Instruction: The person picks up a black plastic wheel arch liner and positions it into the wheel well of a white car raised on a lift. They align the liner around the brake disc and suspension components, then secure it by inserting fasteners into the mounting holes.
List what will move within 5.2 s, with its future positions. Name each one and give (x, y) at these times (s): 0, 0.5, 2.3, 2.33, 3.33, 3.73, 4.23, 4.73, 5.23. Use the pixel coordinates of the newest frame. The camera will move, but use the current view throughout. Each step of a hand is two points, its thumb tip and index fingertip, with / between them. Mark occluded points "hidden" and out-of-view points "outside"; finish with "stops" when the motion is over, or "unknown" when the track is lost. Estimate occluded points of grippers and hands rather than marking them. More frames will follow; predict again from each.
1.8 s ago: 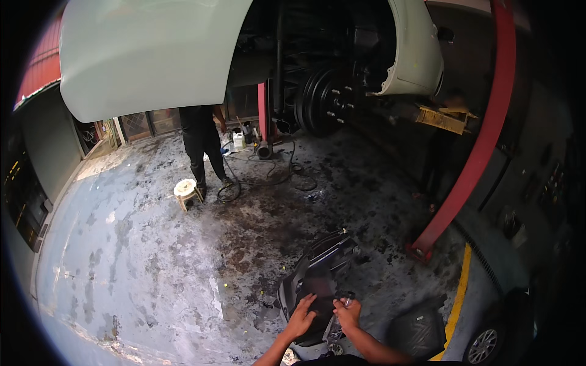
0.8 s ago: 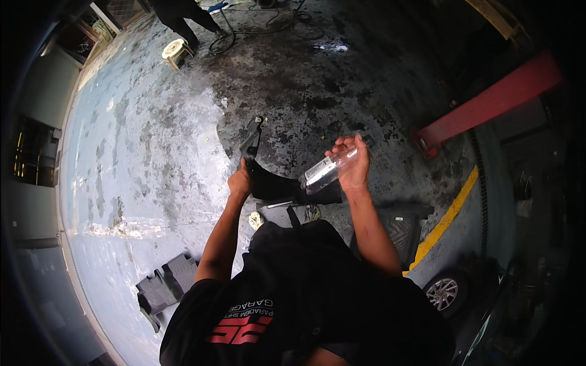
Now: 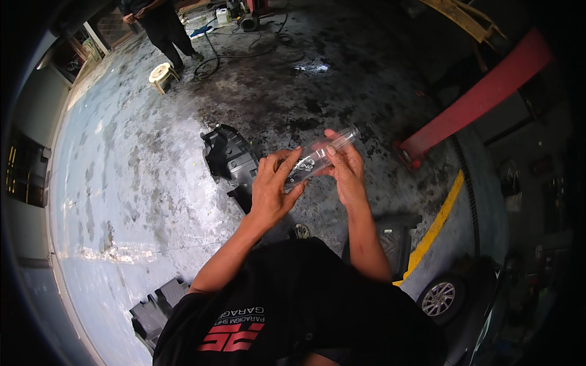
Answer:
clear plastic bottle with label: (319, 157) (299, 148) (274, 188) (273, 188) (283, 224) (293, 227) (296, 232) (307, 205) (313, 152)
handful of small dark fasteners: (289, 182) (278, 186) hidden hidden hidden hidden hidden hidden hidden
left hand: (303, 183)/(300, 149) (281, 172)/(291, 158) (278, 202)/(272, 174) (278, 204)/(271, 178) (286, 240)/(283, 216) (281, 235)/(295, 211) (279, 236)/(298, 219) (292, 207)/(302, 181) (285, 165)/(307, 162)
right hand: (328, 147)/(328, 131) (313, 147)/(310, 138) (286, 195)/(296, 184) (285, 196)/(295, 186) (295, 227)/(300, 227) (301, 232)/(305, 232) (302, 235)/(302, 236) (311, 221)/(309, 228) (312, 174)/(321, 171)

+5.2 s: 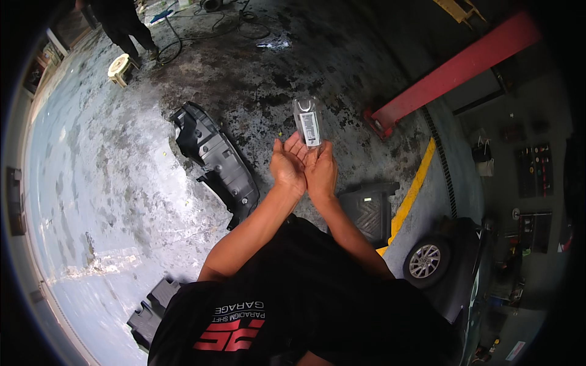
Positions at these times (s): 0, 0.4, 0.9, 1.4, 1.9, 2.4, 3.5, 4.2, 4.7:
clear plastic bottle with label: (309, 124) (305, 101) (291, 103) (301, 98) (332, 126) (374, 129) (462, 4) (460, 5) (463, 1)
handful of small dark fasteners: hidden (300, 135) (293, 136) (288, 136) (271, 160) hidden hidden hidden hidden
left hand: (278, 139)/(302, 134) (285, 114)/(301, 111) (280, 109)/(292, 107) (279, 116)/(293, 113) (263, 139)/(274, 144) (243, 200)/(244, 209) (317, 122)/(313, 129) (312, 146)/(309, 153) (313, 163)/(309, 169)
right hand: (311, 147)/(317, 143) (311, 127)/(327, 111) (305, 133)/(323, 106) (308, 131)/(326, 108) (346, 135)/(320, 131) (371, 144)/(368, 133) (460, 9)/(464, 7) (461, 6)/(468, 8) (464, 26)/(468, 25)

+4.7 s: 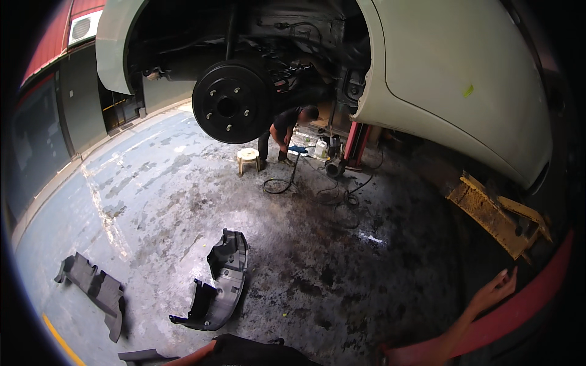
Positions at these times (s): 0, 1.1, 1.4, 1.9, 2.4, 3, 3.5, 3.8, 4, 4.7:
black plastic wheel arch liner: (223, 282) (223, 282) (223, 282) (216, 293) (200, 294) (169, 275) (181, 302) (196, 304) (193, 300) (222, 351)
handful of small dark fasteners: hidden (200, 308) hidden hidden hidden hidden hidden outside hidden hidden
left hand: (235, 341)/(230, 342) (198, 303)/(199, 311) (194, 315)/(190, 314) (205, 309)/(200, 311) (186, 336)/(184, 337) (143, 331)/(142, 319) (142, 335)/(144, 327) (145, 330)/(149, 323) (155, 337)/(155, 326) (134, 331)/(132, 311)
right hand: (506, 271)/(515, 266) (199, 310)/(201, 308) (206, 341)/(210, 341) outside (268, 345)/(265, 346) (236, 292)/(228, 284) outside/(231, 350) outside/(222, 361) (259, 344)/(254, 350) outside

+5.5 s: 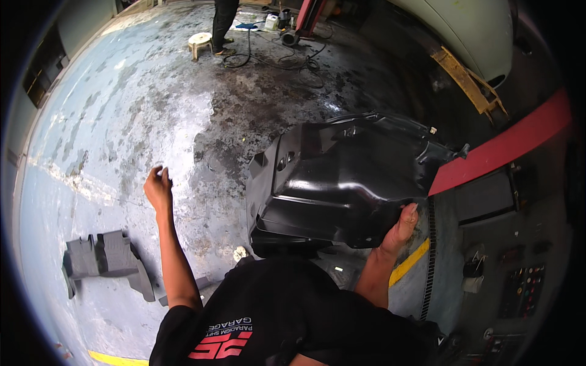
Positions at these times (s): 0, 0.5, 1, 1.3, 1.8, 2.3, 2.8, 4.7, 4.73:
black plastic wheel arch liner: (339, 183) (379, 174) (367, 174) (363, 125) (333, 39) (334, 46) (353, 41) outside outside
left hand: (165, 171)/(161, 165) (158, 178)/(148, 166) (378, 159)/(368, 129) (370, 105)/(358, 97) outside (170, 75)/(164, 80) (165, 115)/(177, 112) (150, 73)/(162, 65) (144, 71)/(157, 62)
right hand: (409, 207)/(400, 204) (387, 191)/(376, 207) (303, 175)/(307, 170) (342, 162)/(343, 149) (369, 143)/(377, 147) (422, 113)/(427, 119) (459, 80)/(463, 88) unknown

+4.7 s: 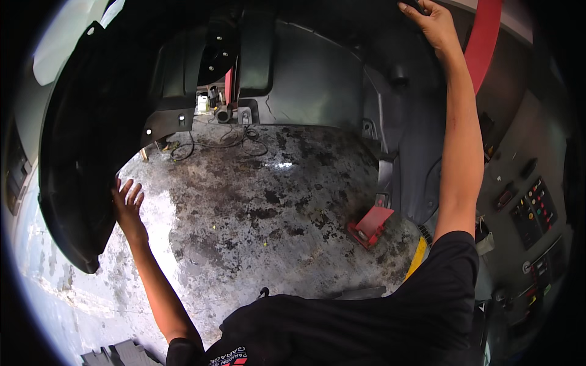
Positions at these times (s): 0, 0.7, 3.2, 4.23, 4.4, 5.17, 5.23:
black plastic wheel arch liner: (261, 55) (253, 36) (237, 98) (220, 150) (213, 165) (152, 97) (154, 93)
left hand: (113, 192)/(121, 180) (97, 182)/(104, 174) (101, 202)/(105, 192) (113, 260)/(112, 252) (117, 270)/(116, 263) (92, 239)/(94, 230) (92, 236)/(95, 229)
right hand: (402, 6)/(412, 15) (405, 44)/(421, 57) (360, 65)/(369, 66) (312, 132)/(318, 128) (293, 140)/(299, 137) (295, 84)/(303, 82) (299, 82)/(308, 81)

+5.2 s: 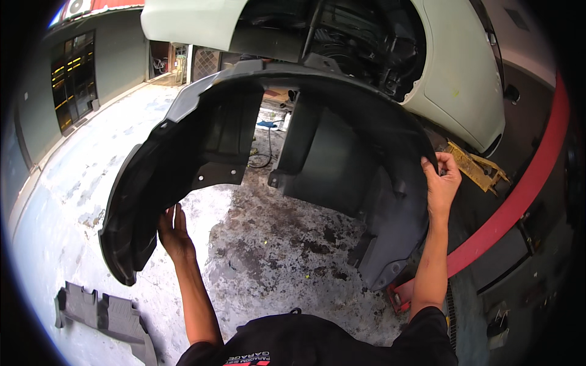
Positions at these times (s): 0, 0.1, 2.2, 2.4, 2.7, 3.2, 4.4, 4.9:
black plastic wheel arch liner: (293, 114) (297, 112) hidden hidden (447, 135) (483, 140) (408, 43) (403, 37)
left hand: (158, 215)/(162, 206) (160, 212)/(164, 205) (371, 312)/(343, 293) (375, 309)/(348, 288) (357, 289)/(336, 276) (300, 276)/(294, 270) (225, 124)/(215, 113) (241, 96)/(230, 86)

